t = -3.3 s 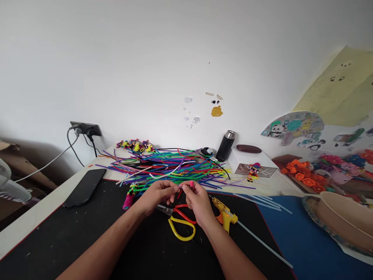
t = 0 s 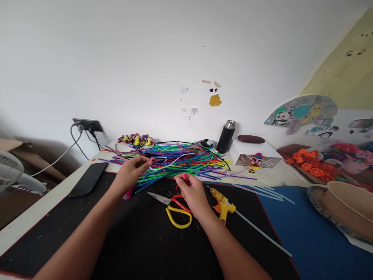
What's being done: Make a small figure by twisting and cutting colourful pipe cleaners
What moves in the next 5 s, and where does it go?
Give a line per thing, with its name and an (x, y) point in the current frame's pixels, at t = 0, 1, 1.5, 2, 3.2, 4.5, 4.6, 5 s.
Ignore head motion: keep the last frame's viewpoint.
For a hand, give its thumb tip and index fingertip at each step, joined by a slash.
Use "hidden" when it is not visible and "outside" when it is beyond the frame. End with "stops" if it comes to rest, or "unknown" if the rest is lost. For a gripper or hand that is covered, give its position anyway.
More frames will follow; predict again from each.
short pink pipe cleaner: (149, 163) (109, 192) stops
long cream pipe cleaner: hidden hidden hidden (130, 162) (172, 173) (166, 175) (165, 174) (125, 183)
small pinkish-red pipe cleaner piece: hidden (176, 183) (175, 184) (173, 186) (199, 170) (199, 170) (196, 172) (182, 177)
left hand: (156, 163)/(152, 165) (114, 184)/(112, 186) (120, 169)/(120, 170) (127, 164)/(125, 166) (159, 175)/(160, 175) (152, 175)/(160, 171) (152, 170)/(156, 170) (146, 160)/(146, 166)

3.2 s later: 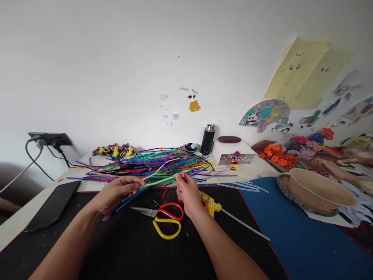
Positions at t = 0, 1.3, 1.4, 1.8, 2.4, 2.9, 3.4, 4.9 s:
long cream pipe cleaner: (156, 183) (150, 186) (149, 185) (102, 203) (124, 223) (146, 186) (118, 171) (108, 168)
small pinkish-red pipe cleaner piece: (184, 176) (184, 176) (181, 178) (168, 185) (172, 183) (172, 182) (156, 196) hidden
left hand: (142, 187)/(144, 187) (134, 188)/(143, 183) (133, 183)/(139, 182) (127, 174)/(127, 179) (154, 190)/(155, 199) (158, 190)/(160, 187) (140, 175)/(142, 176) (138, 175)/(142, 177)
right hand: (175, 172)/(178, 180) (174, 173)/(176, 180) (172, 175)/(174, 182) (158, 186)/(159, 190) (163, 182)/(166, 188) (163, 182)/(168, 190) (150, 199)/(152, 200) (163, 230)/(162, 218)

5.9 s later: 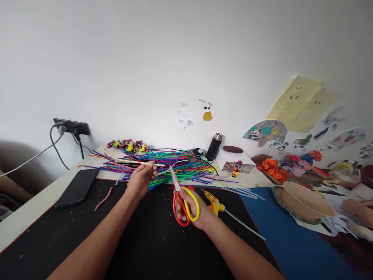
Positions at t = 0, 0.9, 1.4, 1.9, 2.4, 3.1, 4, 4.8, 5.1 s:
scissors with red and yellow handles: (183, 199) (179, 198) (177, 198) (178, 199) (177, 199) (173, 203) (180, 199) (172, 205) (172, 205)
long cream pipe cleaner: (128, 161) (126, 164) (126, 166) (126, 166) (125, 173) (138, 158) (141, 168) (140, 147) (160, 172)
left hand: (154, 163)/(153, 164) (159, 164)/(157, 164) (161, 165)/(158, 166) (162, 166)/(159, 165) (165, 167)/(164, 167) (174, 172)/(169, 176) (169, 171)/(163, 176) (168, 169)/(166, 175) (168, 175)/(163, 176)
right hand: (181, 186)/(175, 196) (174, 186)/(169, 195) (170, 189)/(169, 199) (170, 190)/(170, 197) (168, 191)/(170, 198) (165, 202)/(166, 204) (175, 192)/(172, 200) (161, 203)/(165, 205) (163, 205)/(164, 208)

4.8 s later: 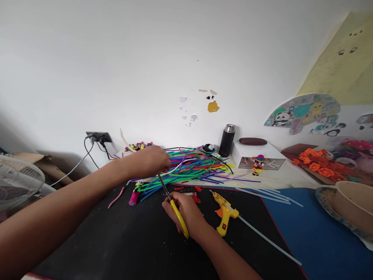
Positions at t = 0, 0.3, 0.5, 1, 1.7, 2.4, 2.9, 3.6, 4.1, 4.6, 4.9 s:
long cream pipe cleaner: (131, 149) (155, 173) (139, 175) (133, 165) (142, 174) (138, 167) (145, 165) (147, 163) (153, 162) (153, 171) (151, 170)
left hand: (164, 170)/(161, 176) (163, 176)/(159, 177) (164, 168)/(160, 173) (159, 163)/(155, 168) (165, 172)/(159, 172) (159, 165)/(154, 170) (160, 164)/(155, 169) (162, 160)/(159, 165) (169, 163)/(165, 168) (157, 171)/(154, 176) (153, 170)/(151, 174)
right hand: (158, 205)/(164, 207) (158, 208)/(162, 211) (163, 198)/(165, 203) (163, 199)/(164, 204) (158, 205)/(164, 206) (162, 197)/(165, 202) stops

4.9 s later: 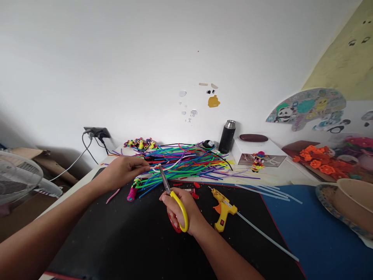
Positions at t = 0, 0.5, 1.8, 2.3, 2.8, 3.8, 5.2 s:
left hand: (150, 166)/(148, 170) (162, 163)/(159, 169) (153, 166)/(150, 171) (152, 168)/(151, 174) (160, 172)/(154, 173) (151, 167)/(149, 170) (159, 167)/(157, 169)
right hand: (159, 196)/(161, 200) (154, 203)/(158, 204) (157, 197)/(160, 201) (160, 203)/(159, 205) (153, 205)/(156, 205) (155, 200)/(159, 202) (157, 197)/(159, 200)

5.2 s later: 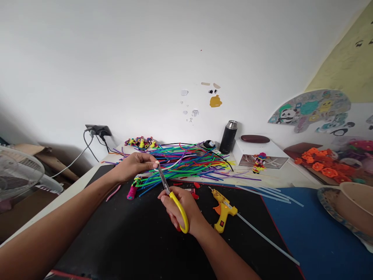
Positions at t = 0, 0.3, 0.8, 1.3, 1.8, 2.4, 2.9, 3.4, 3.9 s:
scissors with red and yellow handles: (173, 199) (173, 200) (173, 198) (176, 193) (178, 191) (143, 237) (160, 213) (157, 221) (160, 217)
long cream pipe cleaner: (154, 164) (155, 164) (152, 158) (156, 153) (159, 151) (136, 141) (157, 158) (163, 168) (172, 174)
left hand: (160, 166)/(157, 168) (159, 165)/(156, 168) (160, 158)/(156, 163) (165, 157)/(159, 159) (168, 155)/(162, 158) (139, 139)/(136, 144) (160, 154)/(157, 162) (166, 165)/(164, 174) (173, 171)/(168, 181)
right hand: (157, 196)/(159, 199) (155, 199)/(159, 201) (162, 191)/(158, 200) (166, 187)/(159, 193) (166, 186)/(159, 188) (126, 257)/(131, 249) (159, 218)/(161, 206) (158, 205)/(160, 204) (171, 177)/(172, 174)

